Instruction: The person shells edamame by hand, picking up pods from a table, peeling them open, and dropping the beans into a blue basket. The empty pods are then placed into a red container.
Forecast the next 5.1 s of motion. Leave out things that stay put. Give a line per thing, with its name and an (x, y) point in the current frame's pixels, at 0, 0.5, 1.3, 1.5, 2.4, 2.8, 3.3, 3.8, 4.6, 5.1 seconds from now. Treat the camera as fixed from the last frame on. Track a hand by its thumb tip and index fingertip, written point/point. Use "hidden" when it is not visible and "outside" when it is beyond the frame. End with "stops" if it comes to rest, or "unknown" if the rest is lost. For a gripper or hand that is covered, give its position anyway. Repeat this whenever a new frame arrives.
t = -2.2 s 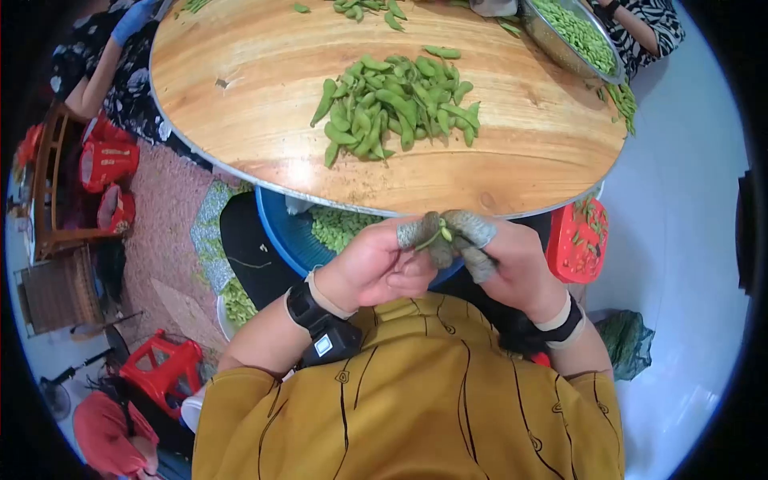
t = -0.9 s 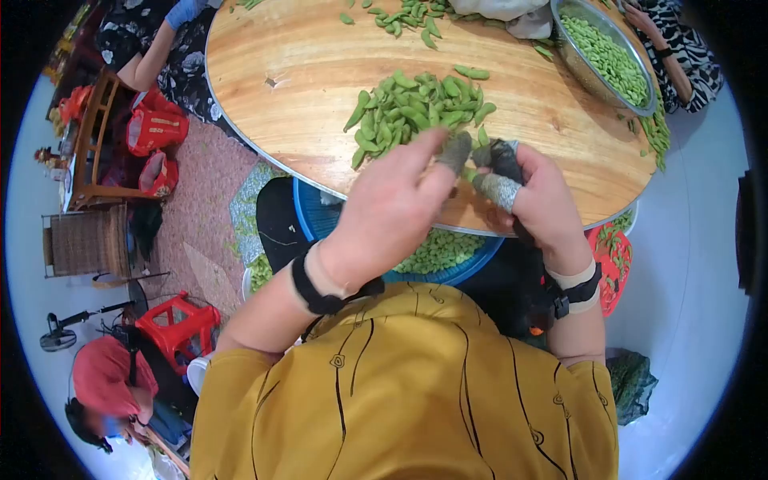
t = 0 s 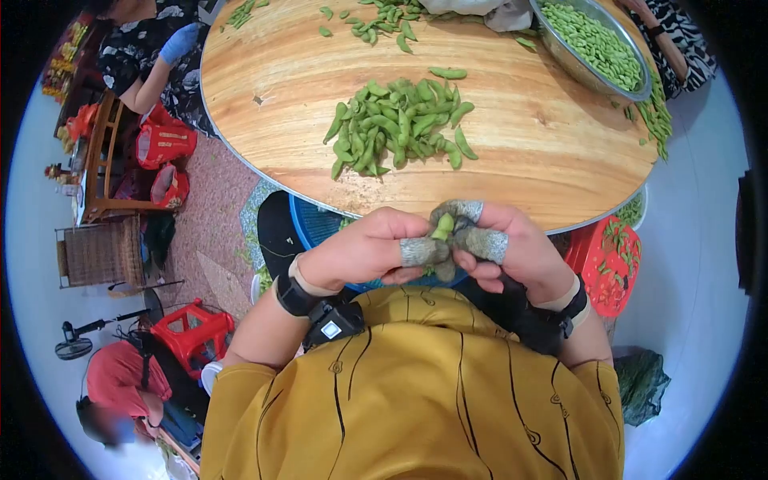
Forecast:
small black snipping tool: (463, 224) (450, 238) (434, 255) (441, 243) (443, 229) (483, 151) (430, 227) (433, 226) hidden hidden
green edamame pod: (443, 227) (417, 232) (400, 237) (412, 237) (407, 243) (308, 239) hidden hidden hidden hidden
green edamame pod: (464, 144) (464, 144) (464, 144) (464, 144) (464, 144) (468, 138) (394, 212) (406, 210) (406, 231) (359, 233)
left hand: (432, 252)/(436, 266) (402, 243)/(401, 239) (384, 257)/(398, 260) (399, 256)/(406, 269) (397, 266)/(414, 250) (298, 243)/(305, 231) (358, 240)/(379, 234) (389, 232)/(407, 225) (382, 225)/(397, 230) (341, 247)/(350, 235)
right hand: (463, 235)/(436, 220) (434, 243)/(417, 234) (426, 265)/(425, 245) (430, 256)/(426, 240) (430, 248)/(432, 229) (479, 162)/(484, 148) (412, 235)/(410, 213) (430, 244)/(420, 212) (435, 253)/(409, 223) (410, 262)/(411, 242)

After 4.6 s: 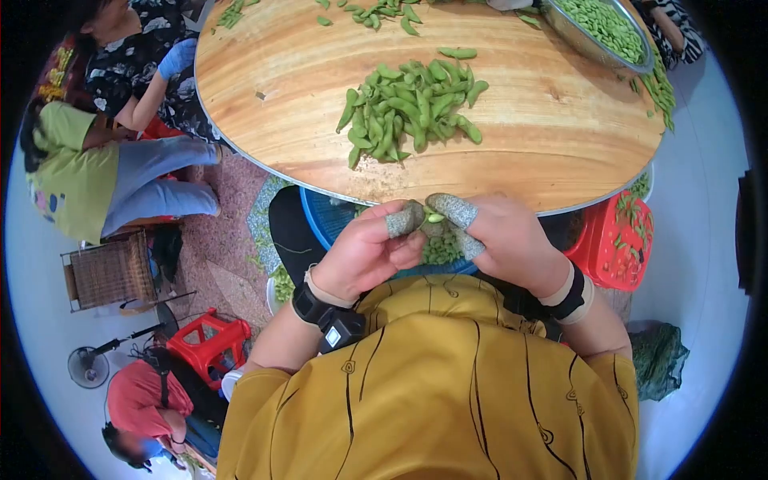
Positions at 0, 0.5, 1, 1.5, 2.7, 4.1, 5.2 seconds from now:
small black snipping tool: hidden hidden (522, 157) (500, 177) (469, 208) (477, 206) (470, 227)
green edamame pod: (433, 217) (382, 223) hidden hidden hidden hidden hidden
curved green edamame pod: (469, 128) (469, 128) (469, 150) (447, 178) (441, 208) (443, 204) (444, 245)
left hand: (410, 212)/(426, 217) (366, 239)/(373, 227) (378, 217)/(388, 194) (436, 188)/(449, 180) (426, 222)/(430, 218) (431, 218)/(444, 208) (424, 248)/(439, 258)
right hand: (466, 237)/(439, 207) (443, 249)/(441, 227) (496, 163)/(498, 135) (486, 194)/(474, 166) (466, 225)/(442, 207) (471, 223)/(440, 193) (450, 258)/(443, 231)

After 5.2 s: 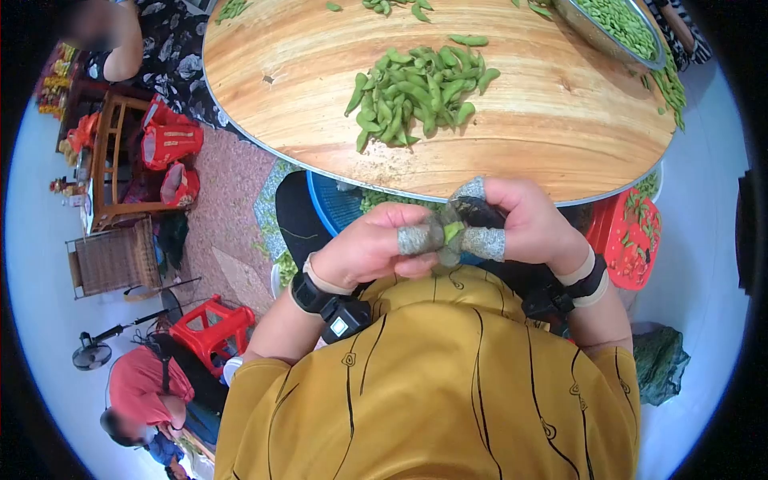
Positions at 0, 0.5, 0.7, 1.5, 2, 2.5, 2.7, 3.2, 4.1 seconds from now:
small black snipping tool: (479, 214) (468, 214) (466, 209) (470, 187) (481, 199) (461, 202) (464, 201) (471, 199) (489, 200)
curved green edamame pod: (452, 232) (426, 222) (434, 221) (442, 168) (449, 183) (437, 193) (440, 186) (442, 195) (431, 213)
left hand: (431, 234)/(446, 244) (410, 239)/(427, 222) (410, 235)/(425, 224) (414, 207)/(433, 204) (424, 204)/(454, 219) (420, 217)/(413, 205) (426, 211)/(418, 203) (416, 219)/(431, 222) (414, 233)/(416, 238)
right hand: (458, 245)/(451, 216) (450, 238)/(447, 219) (452, 229)/(452, 212) (470, 205)/(445, 185) (467, 209)/(440, 179) (467, 218)/(441, 218) (463, 214)/(445, 219) (456, 222)/(442, 207) (463, 212)/(462, 194)

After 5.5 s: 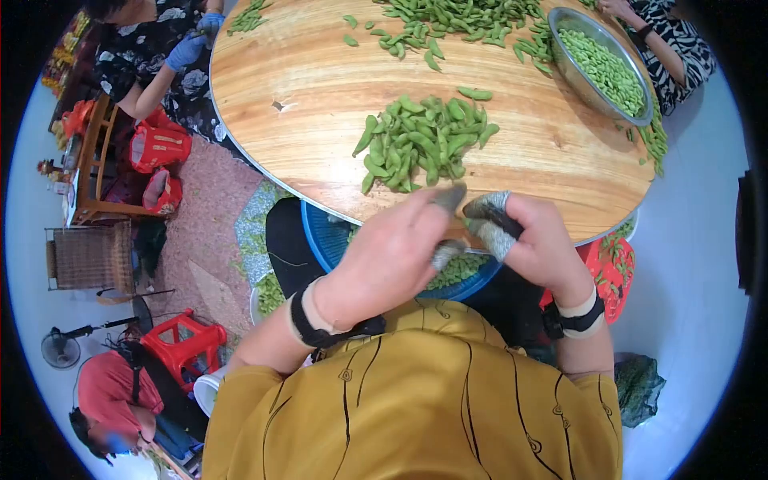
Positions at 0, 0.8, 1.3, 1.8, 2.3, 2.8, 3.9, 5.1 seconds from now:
small black snipping tool: (498, 218) (485, 222) (478, 247) (427, 257) (474, 181) (498, 255) (477, 235) (474, 256)
short green edamame pod: hidden (458, 219) (451, 246) (416, 259) hidden hidden hidden hidden
green edamame pod: hidden hidden hidden hidden (452, 176) hidden (453, 229) (448, 262)
left hand: (438, 242)/(445, 217) (429, 229)/(445, 221) (436, 247)/(440, 259) (407, 264)/(413, 269) (265, 271)/(257, 254) (451, 267)/(450, 265) (437, 244)/(448, 238) (431, 256)/(444, 261)
right hand: (481, 233)/(475, 213) (479, 237)/(459, 207) (457, 263)/(452, 240) (431, 272)/(433, 252) (464, 185)/(463, 164) (478, 279)/(476, 249) (474, 253)/(452, 217) (455, 274)/(455, 255)

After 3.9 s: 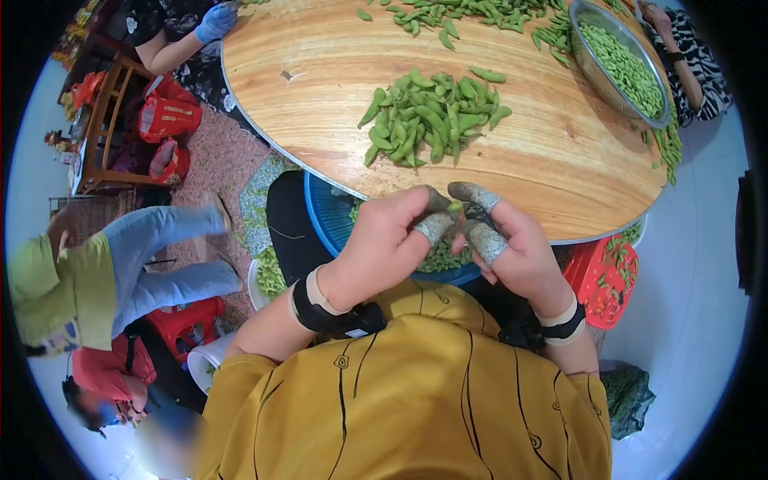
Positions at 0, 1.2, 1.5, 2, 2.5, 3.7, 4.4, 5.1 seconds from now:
small black snipping tool: (480, 216) (475, 238) (435, 251) (482, 138) (512, 163) (511, 178) (483, 238) (452, 255)
green edamame pod: (455, 208) (447, 242) (411, 245) hidden hidden hidden hidden hidden
green edamame pod: hidden hidden hidden (466, 124) (465, 153) (480, 170) (453, 246) (421, 264)
left hand: (438, 222)/(449, 216) (431, 234)/(444, 241) (404, 255)/(403, 261) (290, 224)/(289, 202) (449, 173)/(450, 163) (473, 182)/(471, 175) (443, 264)/(451, 273) (402, 264)/(399, 261)
right hand: (475, 235)/(456, 195) (454, 255)/(455, 235) (441, 258)/(436, 241) (470, 150)/(477, 126) (488, 180)/(481, 156) (505, 198)/(482, 165) (467, 254)/(472, 234) (434, 268)/(443, 256)

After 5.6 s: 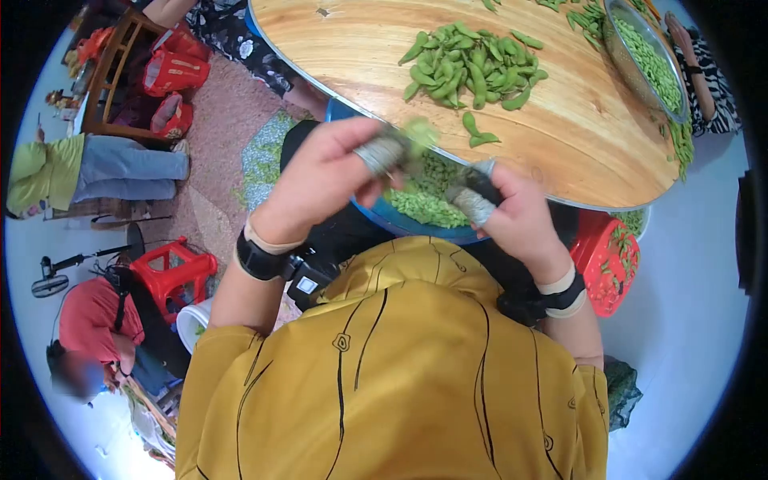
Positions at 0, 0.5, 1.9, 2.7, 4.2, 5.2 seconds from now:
small black snipping tool: (482, 186) hidden (521, 199) (513, 201) (500, 215) (506, 204)
green edamame pod: (418, 134) (381, 179) (486, 195) (486, 189) (456, 173) (477, 180)
left hand: (395, 148)/(410, 156) (333, 126)/(365, 135) (472, 204)/(482, 202) (460, 193)/(477, 182) (441, 164)/(453, 175) (463, 199)/(480, 190)
right hand: (457, 198)/(462, 192) (487, 246)/(484, 235) (513, 217)/(503, 192) (506, 215)/(490, 179) (478, 222)/(492, 205) (496, 217)/(482, 181)

